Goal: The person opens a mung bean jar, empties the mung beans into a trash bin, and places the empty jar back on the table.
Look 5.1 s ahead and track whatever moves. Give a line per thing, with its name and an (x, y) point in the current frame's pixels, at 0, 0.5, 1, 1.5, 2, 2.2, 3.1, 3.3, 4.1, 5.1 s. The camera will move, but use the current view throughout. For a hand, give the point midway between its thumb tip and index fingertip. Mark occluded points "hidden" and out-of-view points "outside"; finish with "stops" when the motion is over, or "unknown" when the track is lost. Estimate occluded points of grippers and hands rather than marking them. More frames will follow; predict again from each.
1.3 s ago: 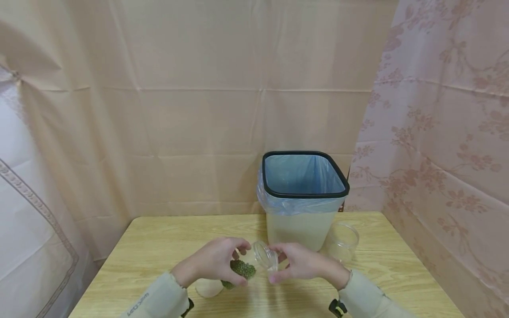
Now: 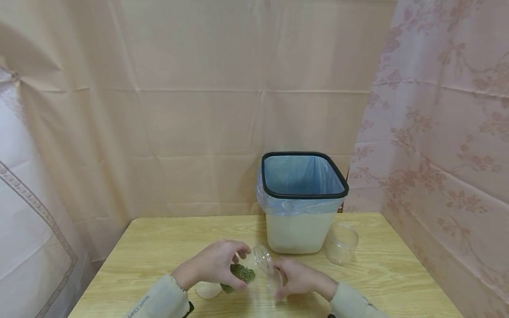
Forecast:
clear plastic mung bean jar: (246, 268) (246, 268) (246, 270) (246, 270) (247, 271) (246, 271) (249, 260) (250, 255) (253, 239) (258, 201)
left hand: (249, 269) (249, 270) (249, 271) (249, 272) (250, 272) (249, 271) (252, 260) (253, 257) (256, 241) (260, 204)
right hand: (270, 284) (271, 288) (275, 290) (275, 291) (276, 291) (277, 285) (313, 253) (323, 245) (347, 185) (339, 176)

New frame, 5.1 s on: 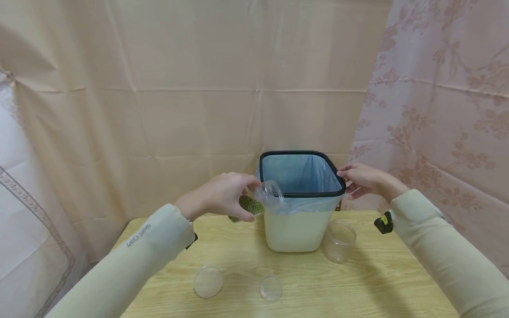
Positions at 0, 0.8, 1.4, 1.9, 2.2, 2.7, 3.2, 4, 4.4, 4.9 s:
clear plastic mung bean jar: (256, 201) (254, 184) (250, 173) (249, 168) (248, 168) (248, 167) (249, 167) (253, 166) stops
left hand: (259, 203) (256, 186) (255, 176) (256, 171) (254, 171) (254, 169) (255, 170) (259, 172) stops

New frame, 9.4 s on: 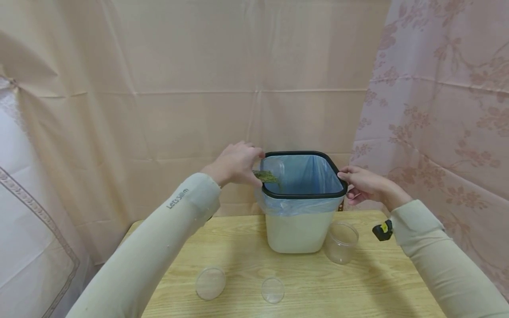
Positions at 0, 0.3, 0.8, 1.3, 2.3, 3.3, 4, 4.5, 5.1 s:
left hand: (264, 171) (265, 171) (264, 171) (263, 169) (263, 169) (265, 159) (273, 161) (274, 163) (268, 169)

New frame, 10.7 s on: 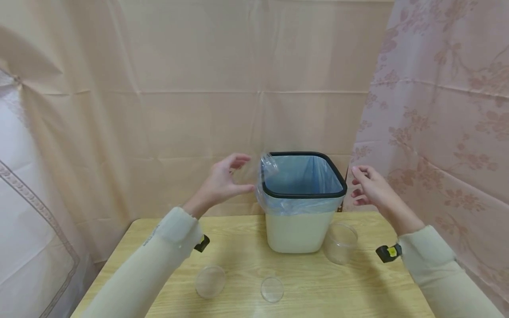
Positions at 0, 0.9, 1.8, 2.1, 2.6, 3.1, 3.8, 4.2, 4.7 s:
clear plastic mung bean jar: (254, 172) (245, 182) (238, 193) (235, 199) (232, 209) (232, 222) (232, 237) (232, 240) (231, 244)
left hand: (254, 174) (244, 185) (237, 194) (237, 202) (234, 210) (235, 222) (235, 233) (234, 237) (234, 243)
right hand: (353, 168) (342, 177) (340, 185) (339, 185) (343, 181) stops

